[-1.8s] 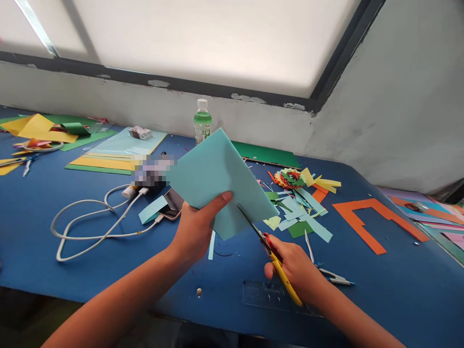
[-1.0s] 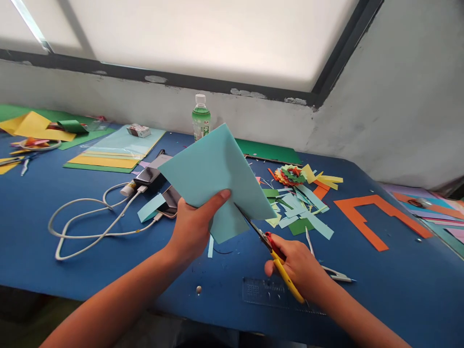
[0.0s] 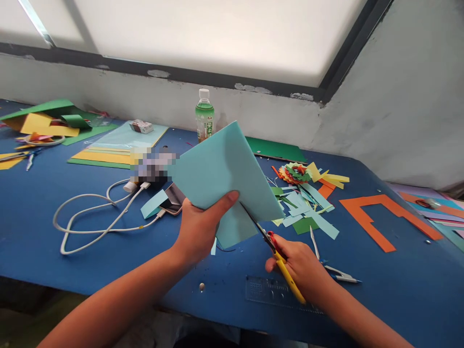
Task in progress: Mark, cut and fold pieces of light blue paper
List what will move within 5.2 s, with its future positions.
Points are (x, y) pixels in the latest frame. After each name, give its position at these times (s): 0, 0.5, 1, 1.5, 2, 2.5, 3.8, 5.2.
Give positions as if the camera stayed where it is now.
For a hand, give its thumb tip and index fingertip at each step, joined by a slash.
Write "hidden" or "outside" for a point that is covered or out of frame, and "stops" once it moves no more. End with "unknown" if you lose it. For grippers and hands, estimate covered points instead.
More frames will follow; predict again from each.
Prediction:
scissors with red and yellow handles: (273, 246) (274, 247) (287, 224) (321, 219) (325, 220) (321, 226) (305, 250) (304, 251)
light blue paper sheet: (226, 179) (222, 177) (213, 177) (244, 200) (246, 202) (240, 198) (247, 203) (251, 206)
left hand: (234, 192)/(227, 185) (231, 188)/(222, 180) (227, 184)/(217, 171) (254, 211)/(245, 193) (256, 212)/(249, 199) (245, 197)/(239, 186) (249, 211)/(237, 218) (248, 217)/(231, 225)
right hand: (269, 255)/(274, 258) (266, 255)/(278, 256) (271, 233)/(276, 236) (272, 232)/(296, 236) (277, 235)/(299, 241) (316, 240)/(315, 234) (317, 274)/(303, 257) (302, 267)/(315, 269)

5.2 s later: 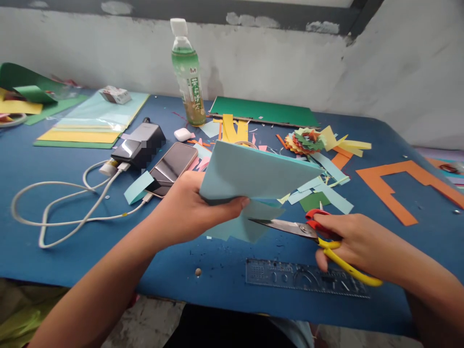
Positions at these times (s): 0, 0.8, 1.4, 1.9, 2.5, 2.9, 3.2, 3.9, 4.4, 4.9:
scissors with red and yellow handles: (312, 233) (313, 227) (330, 217) (345, 189) (338, 208) (324, 226) (317, 229) stops
light blue paper sheet: (246, 189) (237, 174) (218, 167) (240, 187) (236, 175) (244, 180) (247, 186) (252, 191) stops
left hand: (243, 202)/(221, 214) (238, 187)/(230, 180) (223, 158)/(221, 152) (250, 182)/(243, 171) (237, 181)/(224, 193) (244, 189)/(229, 199) (246, 196)/(228, 206) (247, 200)/(224, 210) (247, 200)/(222, 211) (245, 201)/(223, 214)
right hand: (308, 250)/(324, 252) (319, 243)/(324, 241) (328, 235)/(340, 228) (279, 211)/(306, 214) (335, 221)/(343, 215) (328, 243)/(323, 231) (321, 248)/(315, 232) (317, 248)/(323, 244) (317, 247)/(327, 246) (318, 244)/(326, 246)

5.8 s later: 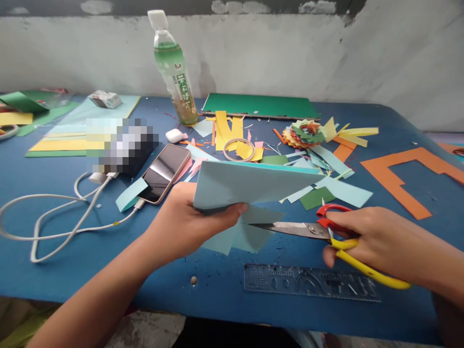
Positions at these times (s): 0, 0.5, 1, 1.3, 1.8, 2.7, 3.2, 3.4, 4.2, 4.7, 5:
scissors with red and yellow handles: (322, 232) (323, 230) (310, 230) (304, 234) (292, 241) (303, 254) (305, 255) (305, 254) (296, 240) (338, 216) (331, 204)
light blue paper sheet: (243, 197) (230, 183) (220, 178) (205, 170) (208, 175) (211, 189) (215, 191) (215, 190) (209, 190) (230, 195) (246, 228)
left hand: (238, 208)/(215, 224) (234, 194)/(224, 205) (229, 185)/(222, 180) (217, 179)/(211, 170) (225, 192)/(214, 180) (232, 208)/(224, 187) (234, 204)/(226, 188) (233, 206)/(225, 190) (232, 206)/(224, 188) (246, 208)/(242, 192) (264, 245)/(260, 233)
right hand: (331, 244)/(332, 250) (330, 242)/(337, 243) (325, 242)/(320, 244) (311, 250)/(302, 244) (269, 242)/(278, 245) (263, 255)/(257, 242) (270, 250)/(272, 269) (270, 253)/(281, 278) (275, 258)/(279, 280) (340, 258)/(290, 234) (303, 225)/(287, 214)

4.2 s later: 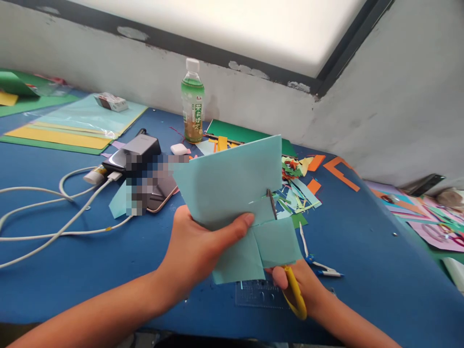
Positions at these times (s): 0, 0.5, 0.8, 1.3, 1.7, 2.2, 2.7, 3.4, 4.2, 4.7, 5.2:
scissors with red and yellow handles: (285, 253) (318, 231) (313, 223) (295, 235) (296, 235) (314, 234) (322, 229) (320, 229) (323, 230) (319, 228) (337, 223)
light blue paper sheet: (233, 201) (244, 207) (250, 238) (252, 239) (254, 234) (258, 233) (262, 233) (261, 232) (266, 231) (268, 229) (254, 210)
left hand: (253, 214)/(243, 201) (258, 218)/(251, 207) (265, 252)/(259, 244) (270, 255)/(262, 244) (270, 241)/(256, 251) (273, 240)/(263, 250) (274, 241)/(263, 247) (273, 240)/(266, 242) (275, 240)/(272, 240) (273, 246)/(267, 245) (259, 229)/(249, 223)
right hand: (268, 270)/(271, 291) (322, 258)/(282, 246) (296, 236)/(280, 230) (268, 250)/(274, 246) (270, 245)/(278, 245) (275, 244)/(292, 248) (279, 242)/(298, 247) (274, 245)/(294, 247) (278, 246)/(297, 248) (275, 249)/(293, 251) (287, 232)/(305, 240)

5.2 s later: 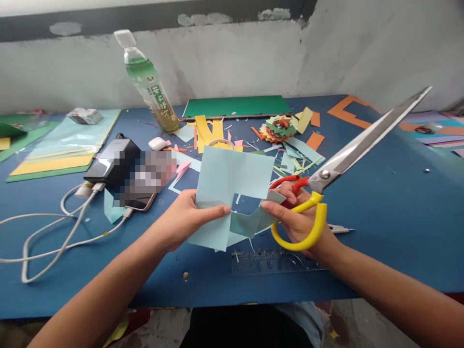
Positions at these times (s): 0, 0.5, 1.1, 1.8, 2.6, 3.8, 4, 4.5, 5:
scissors with red and yellow handles: (319, 181) (315, 186) (308, 182) (297, 198) (312, 192) (257, 216) (257, 216) (258, 216) (267, 209)
small light blue paper piece: (257, 217) (260, 219) (265, 206) (248, 223) (253, 202) (211, 192) (212, 192) (212, 190) (216, 189)
left hand: (233, 207)/(229, 202) (258, 230)/(252, 231) (254, 223)/(250, 206) (241, 221)/(239, 229) (253, 233)/(259, 220) (211, 206)/(212, 201) (212, 205)/(214, 201) (212, 204)/(213, 199) (215, 201)/(215, 197)
right hand: (262, 204)/(288, 207) (259, 210)/(287, 210) (256, 205)/(285, 208) (251, 222)/(275, 220) (258, 207)/(284, 214) (236, 233)/(263, 224) (238, 231)/(264, 224) (238, 227)/(267, 227) (247, 219)/(269, 223)

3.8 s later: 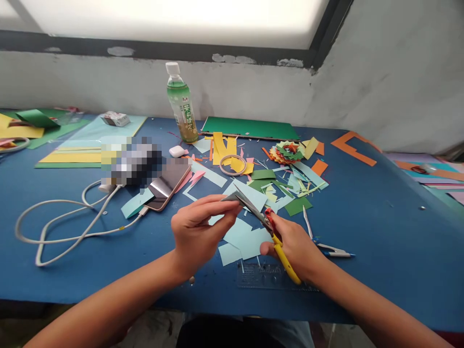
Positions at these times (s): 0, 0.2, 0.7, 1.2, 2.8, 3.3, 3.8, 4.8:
scissors with red and yellow handles: (268, 227) (269, 228) (269, 227) (277, 222) (346, 184) (335, 185) (321, 222) (357, 181)
small light blue paper piece: (232, 199) (233, 199) (233, 198) (236, 197) (331, 210) stops
left hand: (233, 210)/(239, 205) (234, 210)/(241, 206) (234, 209)/(241, 204) (237, 207)/(240, 203) (456, 309)/(455, 307) unknown
right hand: (249, 241)/(273, 236) (250, 239)/(273, 236) (250, 236)/(276, 239) (259, 228)/(278, 236) (349, 191)/(348, 184) (336, 198)/(337, 190) (319, 256)/(326, 232) (343, 195)/(349, 191)

